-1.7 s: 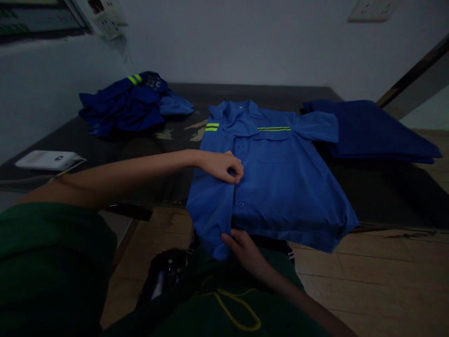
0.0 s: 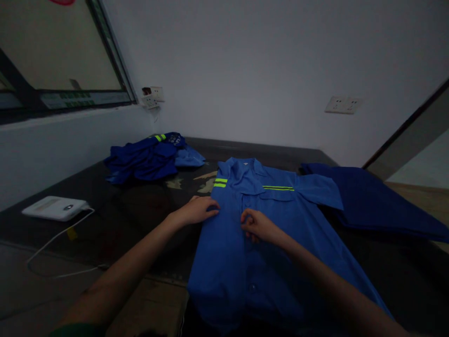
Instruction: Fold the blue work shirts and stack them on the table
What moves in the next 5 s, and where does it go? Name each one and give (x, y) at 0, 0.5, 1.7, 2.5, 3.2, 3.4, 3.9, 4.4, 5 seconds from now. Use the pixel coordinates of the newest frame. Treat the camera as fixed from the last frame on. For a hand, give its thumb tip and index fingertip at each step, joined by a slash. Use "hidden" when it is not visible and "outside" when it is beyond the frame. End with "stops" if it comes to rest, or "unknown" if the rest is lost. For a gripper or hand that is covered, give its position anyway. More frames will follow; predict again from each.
light blue work shirt with neon stripes: (256, 215) (253, 205) (252, 210) (252, 210) (252, 216) (250, 216) (251, 216) stops
left hand: (217, 210)/(220, 208) (224, 162)/(224, 162) (231, 163)/(229, 165) (230, 171)/(232, 167) (232, 173)/(235, 169) (232, 184)/(235, 178) (236, 186)/(240, 185) (240, 193)/(240, 192) (242, 194)/(244, 181)
right hand: (243, 224)/(241, 219) (256, 178)/(258, 173) (261, 175)/(264, 174) (247, 190)/(241, 188) (243, 192)/(238, 189) (240, 190)/(236, 191) (240, 191)/(238, 192) (244, 200)/(241, 200) (250, 195)/(246, 195)

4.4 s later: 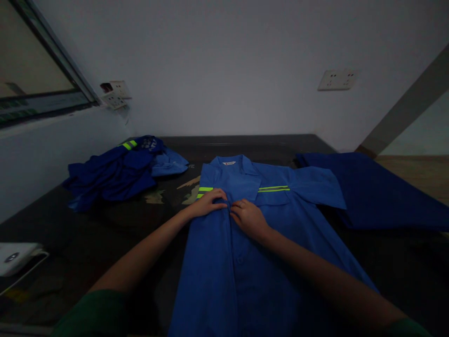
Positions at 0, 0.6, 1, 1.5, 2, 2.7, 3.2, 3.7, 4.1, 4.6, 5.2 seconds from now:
left hand: (228, 206)/(227, 203) (231, 205)/(232, 189) (219, 176)/(221, 171) (226, 180)/(221, 169) (228, 184)/(231, 176) (222, 190)/(222, 181) (226, 193)/(229, 185) (232, 197)/(236, 187) (221, 180)/(223, 172) (219, 169)/(209, 164) (226, 183)/(228, 176)
right hand: (232, 213)/(230, 212) (239, 207)/(235, 207) (215, 198)/(222, 198) (218, 201)/(224, 201) (234, 186)/(237, 177) (224, 206)/(223, 199) (229, 208)/(230, 206) (237, 228)/(229, 220) (232, 228)/(223, 218) (235, 222)/(225, 215) (235, 216)/(224, 209)

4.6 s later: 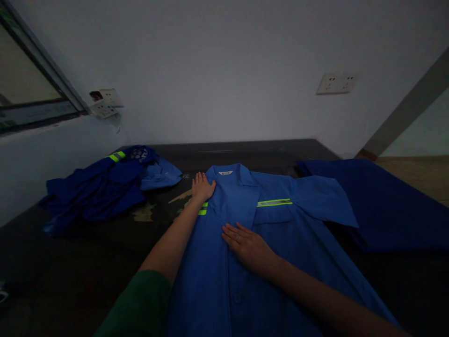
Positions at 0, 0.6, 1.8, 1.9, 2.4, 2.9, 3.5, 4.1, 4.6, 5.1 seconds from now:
light blue work shirt with neon stripes: (240, 251) (242, 258) (245, 246) (245, 244) (241, 240) (239, 237) (241, 243) (253, 262) (258, 276) (236, 301)
left hand: (214, 180)/(203, 174) (221, 197)/(224, 189) (198, 180)/(196, 179) (201, 179)/(198, 181) (199, 177)/(197, 180) (207, 179)/(200, 170) (219, 177)/(212, 165) (336, 221)/(347, 204) (308, 170)/(308, 158) unknown
right hand: (231, 246)/(219, 238) (230, 240)/(218, 232) (273, 176)/(271, 172) (271, 175)/(271, 172) (265, 172)/(266, 171) (254, 177)/(256, 170) (273, 211)/(268, 198) outside unknown

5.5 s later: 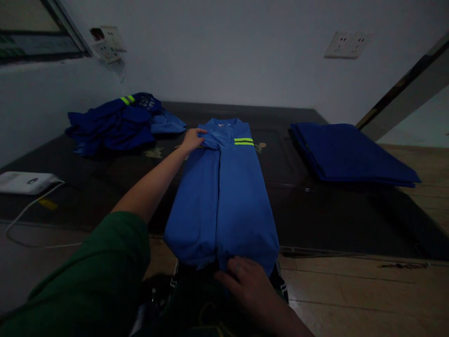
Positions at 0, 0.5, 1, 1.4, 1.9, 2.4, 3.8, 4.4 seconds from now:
light blue work shirt with neon stripes: (220, 184) (221, 183) (222, 176) stops
left hand: (204, 140)/(207, 133) (207, 151)/(213, 142) (207, 147)/(212, 147) (207, 129)/(208, 131) (208, 132)/(209, 126) (214, 160)/(220, 158) (224, 160)/(232, 149) (225, 160)/(230, 150)
right hand: (223, 281)/(215, 274) (236, 206)/(228, 210) (224, 145)/(219, 148) (227, 149)/(224, 150) (227, 149)/(224, 149) (220, 147)/(217, 147) (240, 124)/(241, 123) (232, 134)/(236, 128)

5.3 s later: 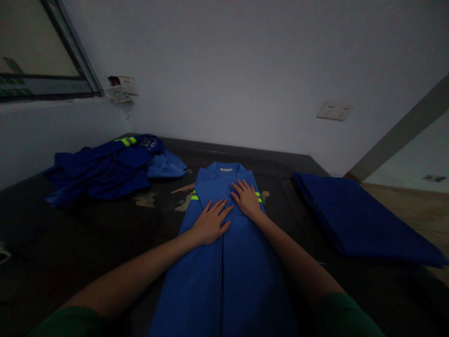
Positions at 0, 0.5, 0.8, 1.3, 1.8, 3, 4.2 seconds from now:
light blue work shirt with neon stripes: (224, 234) (225, 257) (225, 257) (225, 264) (226, 284) outside (232, 238)
left hand: (230, 223)/(233, 208) (198, 252)/(206, 243) outside outside outside unknown
right hand: (232, 194)/(232, 184) (306, 293)/(294, 271) outside outside outside unknown

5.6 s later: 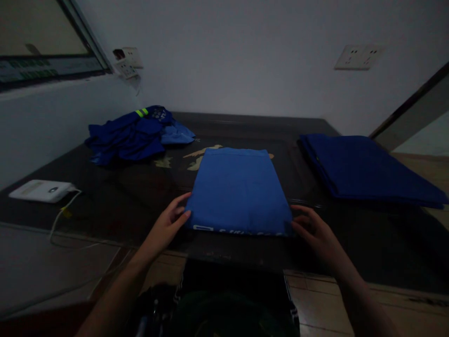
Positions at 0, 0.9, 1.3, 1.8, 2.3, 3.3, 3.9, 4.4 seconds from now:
left hand: (193, 210)/(192, 195) (209, 207)/(217, 196) (223, 211)/(230, 195) (225, 174)/(227, 167) (230, 161)/(226, 152) (209, 207)/(212, 192) (214, 153)/(215, 150) (213, 155)/(209, 145)
right hand: (290, 221)/(290, 209) (267, 209)/(265, 194) (246, 208)/(249, 189) (260, 172)/(260, 166) (257, 162)/(264, 156) (267, 212)/(266, 194) (287, 204)/(282, 190) (289, 201)/(283, 182)

